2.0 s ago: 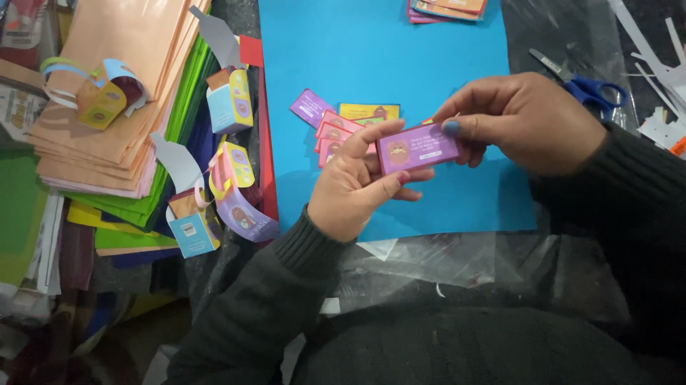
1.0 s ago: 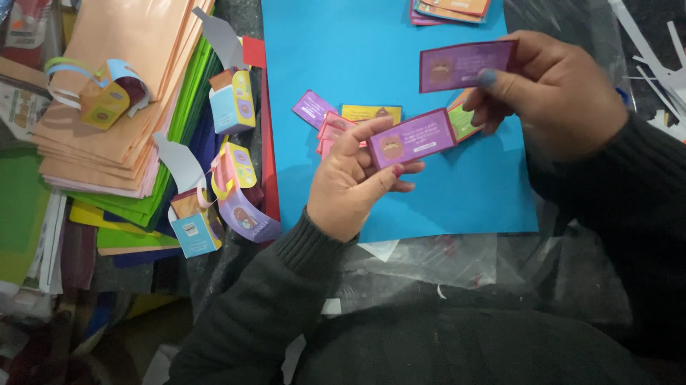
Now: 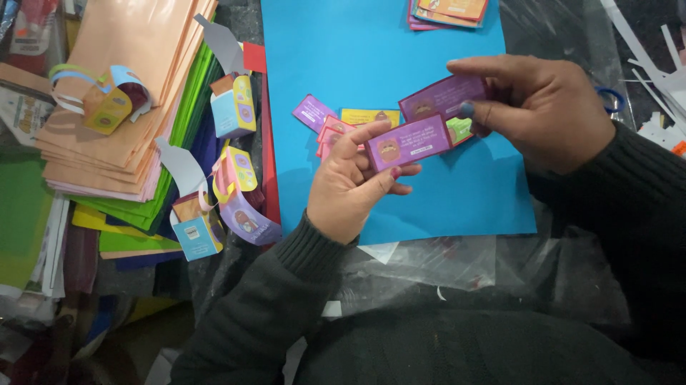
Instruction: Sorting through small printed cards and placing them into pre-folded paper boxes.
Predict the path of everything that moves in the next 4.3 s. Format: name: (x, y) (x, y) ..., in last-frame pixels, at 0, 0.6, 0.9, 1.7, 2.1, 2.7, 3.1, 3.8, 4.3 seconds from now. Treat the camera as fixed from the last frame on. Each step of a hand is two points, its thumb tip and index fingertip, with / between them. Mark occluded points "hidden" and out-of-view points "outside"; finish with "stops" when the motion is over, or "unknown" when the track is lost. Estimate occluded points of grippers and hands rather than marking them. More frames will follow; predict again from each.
stack of purple and blue printed cards: (409, 143) (393, 134) (393, 135) (394, 143) (394, 144) (396, 142) stops
purple card with round picture: (443, 99) (444, 92) (451, 85) (432, 73) (427, 77) stops
purple printed card: (409, 143) (393, 134) (393, 135) (394, 143) (394, 145) (396, 143) stops
card stack with orange top card: (449, 11) (449, 11) (449, 11) (449, 11) (434, 2) outside outside outside outside
left hand: (395, 172)/(386, 122) (372, 154)/(374, 119) (373, 152)/(376, 117) (373, 156)/(374, 129) (375, 154)/(376, 127) (378, 153)/(379, 126) stops
right hand: (475, 113)/(455, 70) (483, 95)/(469, 54) (490, 87)/(480, 60) (475, 60)/(478, 72) (453, 21)/outside (463, 7)/outside outside (450, 14)/(459, 0) (457, 53)/(471, 47)

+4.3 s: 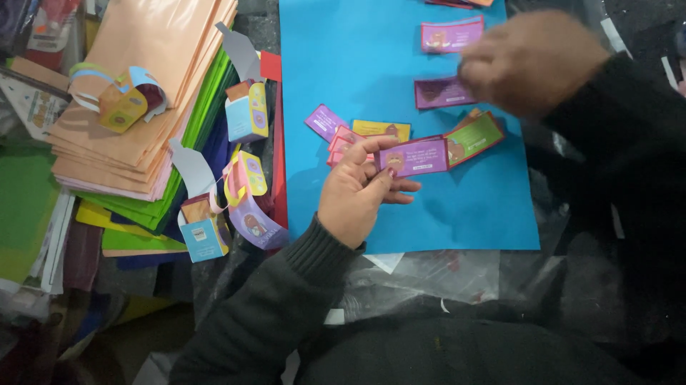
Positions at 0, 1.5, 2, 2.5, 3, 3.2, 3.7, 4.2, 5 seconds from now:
stack of purple and blue printed cards: (413, 157) (410, 154) (396, 139) (395, 143) (406, 151) stops
purple printed card: (413, 158) (410, 154) (396, 139) (395, 143) (408, 148) (425, 119) (449, 27) (453, 18) (457, 27)
dark blue card: hidden (445, 48) (428, 89) (422, 108) (436, 108) (447, 82) hidden hidden hidden
left hand: (394, 167)/(396, 140) (390, 168)/(392, 138) (380, 159)/(376, 130) (380, 162)/(377, 132) (380, 161)/(385, 139) (380, 161)/(384, 138) (381, 164)/(386, 139) stops
right hand: (471, 74)/(484, 70) (465, 99)/(471, 74) (424, 145)/(437, 131) (425, 144)/(436, 138) (440, 146)/(450, 136) (456, 120)/(464, 115) (480, 17)/(494, 10) (489, 2)/outside (479, 27)/(475, 20)

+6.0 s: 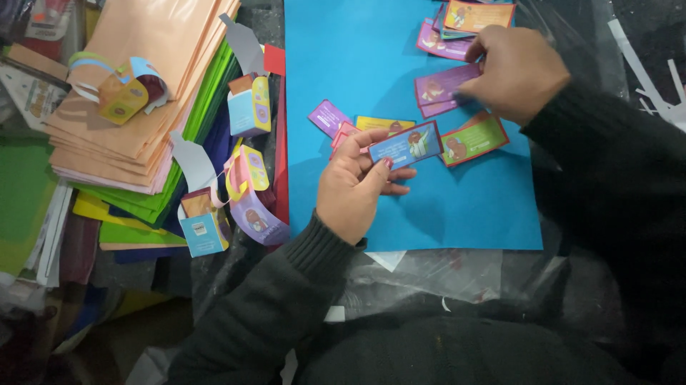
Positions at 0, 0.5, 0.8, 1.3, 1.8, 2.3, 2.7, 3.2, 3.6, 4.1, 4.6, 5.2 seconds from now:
stack of purple and blue printed cards: (406, 147) (394, 140) (396, 140) (409, 148) (434, 154) (432, 166) (435, 171) (437, 169) (436, 169) (441, 132) (444, 124) (448, 125)
purple card with round picture: (448, 104) (467, 121) (468, 150) hidden hidden hidden hidden hidden hidden hidden hidden hidden
purple card with cartoon figure: (447, 84) (475, 100) (467, 138) (467, 142) hidden hidden hidden hidden hidden hidden hidden hidden
card stack with green top card: (474, 140) (474, 140) (474, 140) (463, 156) hidden hidden hidden hidden hidden hidden hidden hidden
paper box with purple lid flap: (250, 182) (250, 182) (250, 182) (250, 182) (250, 182) (250, 182) (250, 182) (250, 182) (250, 182) (250, 182) (250, 182) (236, 168)
left hand: (387, 161)/(386, 135) (375, 156)/(375, 133) (375, 155)/(377, 132) (387, 161)/(387, 142) (401, 170)/(410, 135) (407, 176)/(412, 160) (417, 185)/(417, 174) (413, 184)/(411, 170) (411, 185)/(413, 171) (225, 93)/(185, 77) (217, 119)/(217, 92) (215, 187)/(240, 160)
right hand: (465, 87)/(481, 54) (504, 106)/(515, 81) (487, 140)/(490, 117) (477, 154)/(478, 127) (447, 175)/(455, 149) (441, 173)/(447, 134) (455, 174)/(452, 159) (456, 176)/(453, 155) (461, 169)/(456, 154) (464, 135)/(464, 123) (473, 129)/(469, 127) (473, 124)/(471, 113)

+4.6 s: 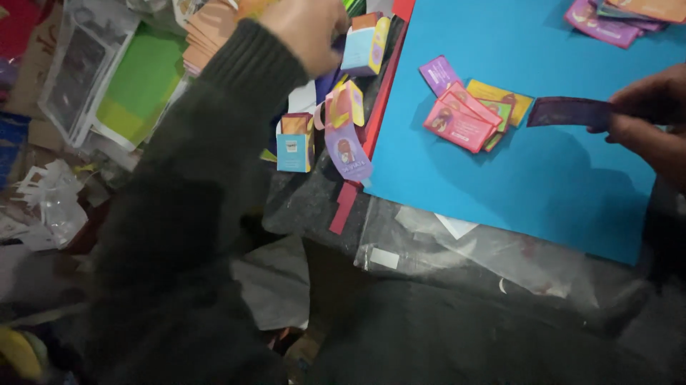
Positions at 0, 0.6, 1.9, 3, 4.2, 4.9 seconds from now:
stack of purple and blue printed cards: (576, 111) (578, 114) (561, 144) (523, 190) (535, 201) (520, 188)
paper box with purple lid flap: (345, 115) (343, 103) (438, 176) (469, 201) (480, 212) (472, 220)
left hand: (334, 51)/(342, 24) (322, 115)/(353, 94) (409, 170)/(455, 126) (491, 150)/(508, 168) (501, 221)/(526, 168) (505, 201)/(527, 178)
right hand: (613, 124)/(607, 121) (612, 118)/(613, 105) (612, 153)/(597, 146) (557, 202)/(546, 178) (549, 210)/(549, 173) (533, 205)/(533, 159)

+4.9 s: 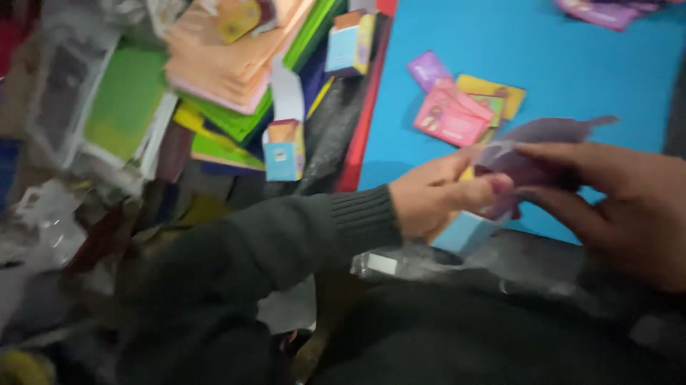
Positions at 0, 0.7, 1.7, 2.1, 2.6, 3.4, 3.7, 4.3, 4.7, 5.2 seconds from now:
stack of purple and blue printed cards: (520, 176) (500, 189) (502, 186) (499, 186) (497, 182) (494, 180) (497, 180) (493, 176) (489, 178) (489, 188)
paper box with purple lid flap: (472, 212) (472, 210) (469, 201) (464, 200) (463, 197) (460, 196) (462, 198) (463, 191) stops
left hand: (503, 191)/(527, 166) (480, 143)/(522, 169) (476, 142)/(519, 147) (469, 145)/(515, 148) (490, 161)/(510, 141) (485, 155)/(507, 134) (485, 151)/(503, 144) (480, 152)/(495, 129) (477, 147)/(495, 119) (480, 163)/(503, 136)
right hand: (534, 193)/(532, 145) (533, 194)/(522, 147) (536, 195)/(518, 169) (536, 191)/(524, 167) (536, 186)/(528, 160) (534, 190)/(532, 159) (526, 194)/(525, 162) (526, 195)/(526, 155) (528, 199)/(523, 178) (543, 193)/(530, 181)

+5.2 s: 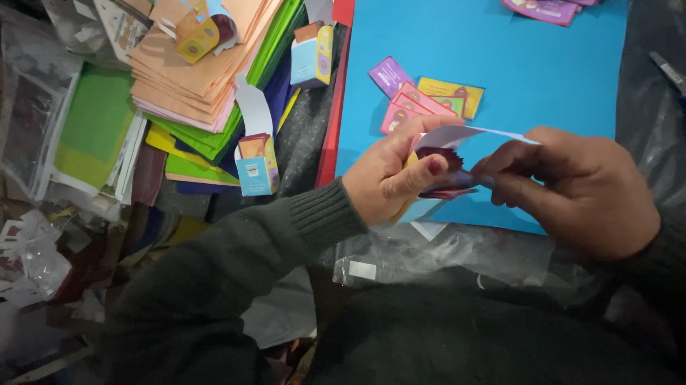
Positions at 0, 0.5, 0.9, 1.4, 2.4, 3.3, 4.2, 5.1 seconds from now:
stack of purple and blue printed cards: (450, 186) (452, 182) (453, 182) (452, 183) (451, 181) (448, 182) (450, 188) (481, 152)
paper box with purple lid flap: (422, 191) (424, 192) (426, 193) (427, 193) (425, 192) (423, 191) (428, 193) (366, 188)
left hand: (434, 164)/(458, 134) (437, 162)/(462, 134) (440, 161)/(465, 133) (443, 162)/(469, 136) (439, 147)/(466, 127) (434, 147)/(463, 119) (445, 162)/(473, 136) (371, 154)/(381, 136)
right hand: (501, 186)/(488, 176) (500, 186)/(478, 168) (488, 189)/(479, 173) (485, 190)/(479, 173) (479, 205)/(474, 164) (483, 213)/(468, 190) (473, 209)/(461, 192) (518, 137)/(511, 140)

